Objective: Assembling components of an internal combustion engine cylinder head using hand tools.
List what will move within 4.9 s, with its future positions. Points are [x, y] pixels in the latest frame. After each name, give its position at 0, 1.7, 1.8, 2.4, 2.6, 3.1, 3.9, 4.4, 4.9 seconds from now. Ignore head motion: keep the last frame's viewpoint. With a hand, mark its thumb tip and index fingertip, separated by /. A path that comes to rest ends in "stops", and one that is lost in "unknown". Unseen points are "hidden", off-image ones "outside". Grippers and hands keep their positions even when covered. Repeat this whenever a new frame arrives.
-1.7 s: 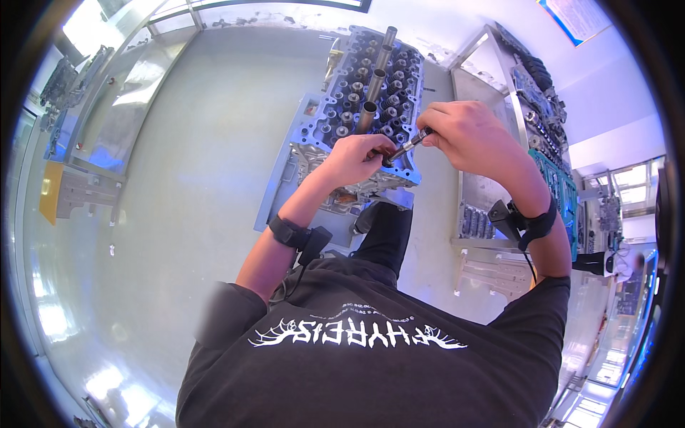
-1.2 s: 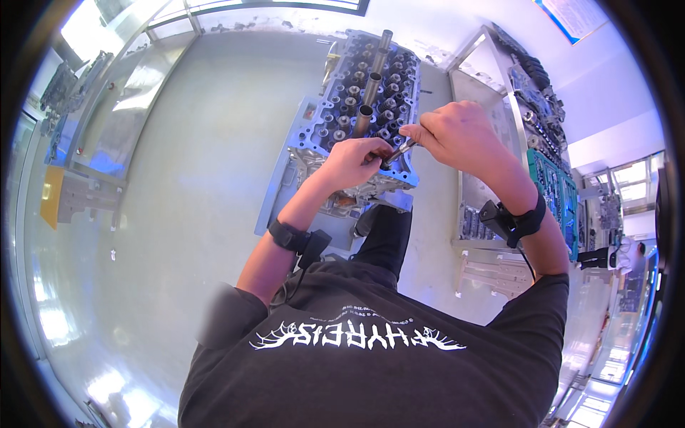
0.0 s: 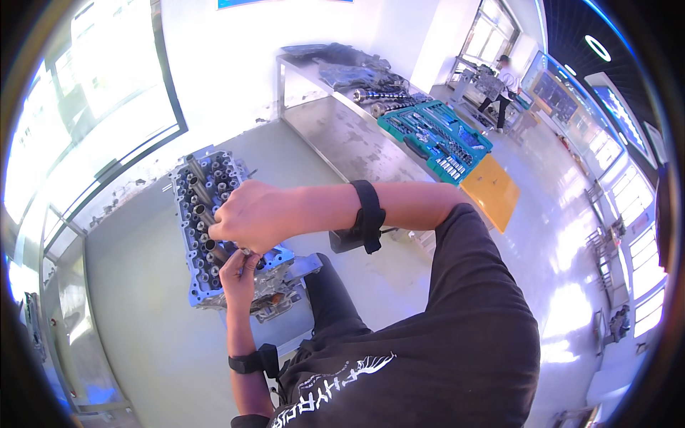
metal socket extension tool: [245, 255] [245, 251] [252, 242] stops
right hand: [248, 244]/[241, 226] [254, 227]/[248, 221] [256, 225]/[253, 219] [253, 232]/[247, 216] [258, 225]/[248, 217] [248, 230]/[262, 209] [251, 220]/[258, 212] [253, 227]/[244, 214] [257, 222]/[257, 216]

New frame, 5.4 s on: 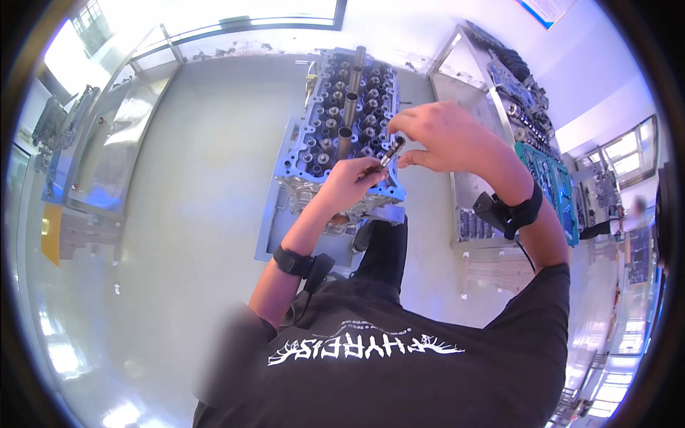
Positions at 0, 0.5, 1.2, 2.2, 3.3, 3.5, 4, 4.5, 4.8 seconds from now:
metal socket extension tool: [389, 156] [387, 158] [388, 160] [332, 132] hidden hidden hidden hidden [301, 116]
left hand: [382, 172]/[382, 166] [384, 172]/[383, 166] [384, 172]/[383, 167] [331, 150]/[331, 138] [312, 154]/[310, 148] [309, 153]/[305, 148] [277, 149]/[270, 128] [301, 152]/[303, 148] [272, 172]/[279, 170]
right hand: [404, 149]/[410, 133] [410, 147]/[408, 142] [408, 149]/[412, 143] [353, 118]/[346, 105] [306, 136]/[306, 122] [300, 130]/[300, 118] [279, 130]/[281, 116] [285, 113]/[282, 102] [321, 105]/[315, 78]

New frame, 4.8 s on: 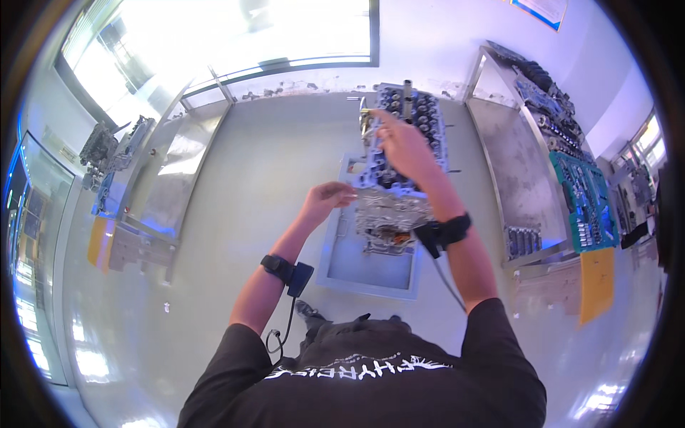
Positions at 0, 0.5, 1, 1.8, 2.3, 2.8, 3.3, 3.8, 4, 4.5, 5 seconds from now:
metal socket extension tool: [370, 139] [406, 158] [418, 169] [431, 237] [422, 244] [402, 235] [390, 194] [395, 186] [397, 178] [405, 177] [390, 179]
left hand: [344, 190]/[350, 189] [233, 262]/[237, 264] [241, 237]/[245, 238] [247, 162]/[249, 166] [346, 95]/[346, 98] [399, 103]/[404, 103] [399, 111]/[402, 112] [400, 117]/[403, 118] [411, 115]/[414, 116] [452, 133]/[459, 140] [434, 134]/[441, 136]
right hand: [386, 129]/[378, 109] [414, 137]/[420, 117] [429, 144]/[441, 151] [475, 217]/[479, 236] [463, 240]/[461, 262] [446, 231]/[441, 253] [412, 198]/[405, 211] [414, 191]/[412, 203] [413, 188]/[416, 196] [412, 185]/[415, 191] [391, 185]/[388, 190]

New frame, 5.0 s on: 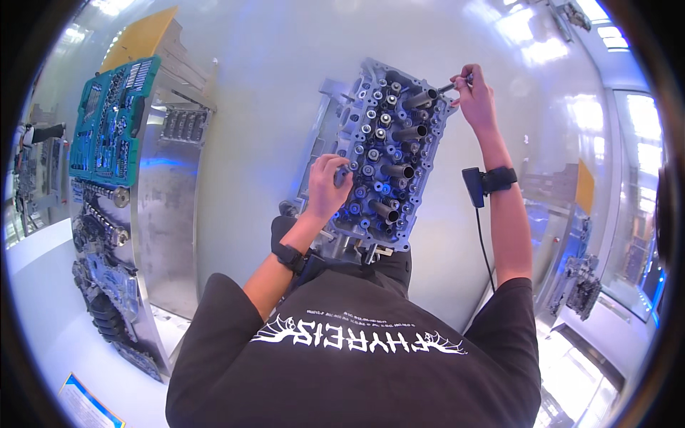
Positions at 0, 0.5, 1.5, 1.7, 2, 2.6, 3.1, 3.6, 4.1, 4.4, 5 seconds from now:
metal socket extension tool: [451, 87] [446, 82] [442, 82] [444, 81] [437, 80] [441, 82] [446, 79] [442, 80] stops
left hand: [348, 170]/[345, 159] [349, 165]/[346, 153] [338, 168]/[334, 157] [336, 166]/[337, 157] [335, 161]/[343, 154] [341, 163]/[348, 160] [343, 163]/[346, 160] [345, 161]/[338, 157] [346, 158]/[332, 157] [350, 155]/[331, 158] [333, 178]/[326, 186]
right hand: [459, 73]/[462, 70] [455, 62]/[457, 56] [454, 59]/[456, 50] [452, 60]/[453, 51] [455, 58]/[458, 50] [456, 60]/[458, 53] [455, 60]/[457, 50] [453, 60]/[455, 51] [448, 59]/[452, 52] [452, 64]/[454, 54] [454, 60]/[456, 53]

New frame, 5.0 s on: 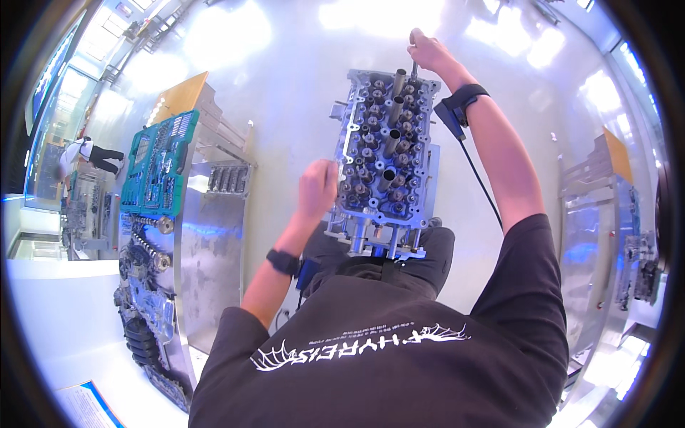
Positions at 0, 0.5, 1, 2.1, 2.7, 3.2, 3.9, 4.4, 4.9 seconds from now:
left hand: [335, 162]/[332, 173] [364, 185]/[357, 194] [362, 184]/[357, 193] [358, 177]/[352, 188] [411, 65]/[410, 55] [424, 55]/[425, 53] [426, 52]/[421, 44] [426, 48]/[424, 43] [430, 53]/[421, 45]
right hand: [416, 42]/[417, 37] [427, 34]/[420, 30] [411, 26]/[426, 30] [427, 33]/[423, 33] [407, 31]/[425, 38] [421, 35]/[417, 34] [422, 37]/[427, 38] stops

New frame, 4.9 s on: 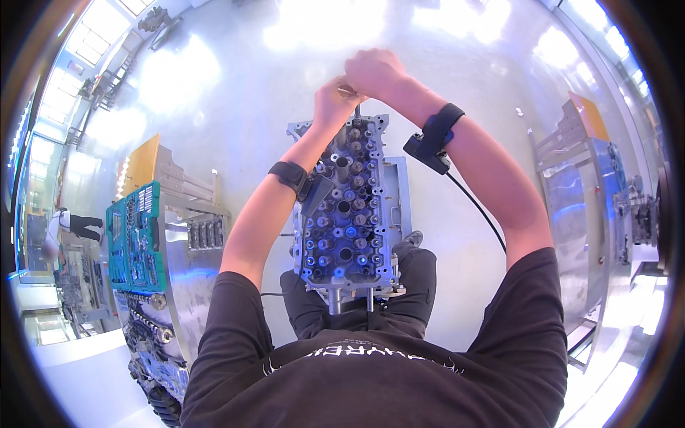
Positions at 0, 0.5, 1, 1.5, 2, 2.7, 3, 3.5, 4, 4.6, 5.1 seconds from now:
metal socket extension tool: [358, 104] [358, 103] [358, 103] [370, 100] hidden hidden hidden hidden hidden [352, 104] [347, 93]
left hand: [370, 92]/[359, 83] [359, 87]/[353, 79] [362, 87]/[362, 79] [365, 88]/[365, 90] [362, 86]/[361, 90] [362, 86]/[365, 88] [358, 87]/[361, 87] [357, 91]/[356, 93] [364, 94]/[356, 88] [363, 100]/[361, 100] [356, 102]/[359, 104]
right hand: [362, 79]/[364, 76] [359, 82]/[361, 77] [364, 83]/[362, 75] [360, 80]/[358, 75] [355, 76]/[355, 72] [355, 77]/[356, 71] [354, 78]/[353, 69] [342, 78]/[339, 75] [346, 72]/[345, 70] [348, 78]/[352, 76] [353, 79]/[349, 76]

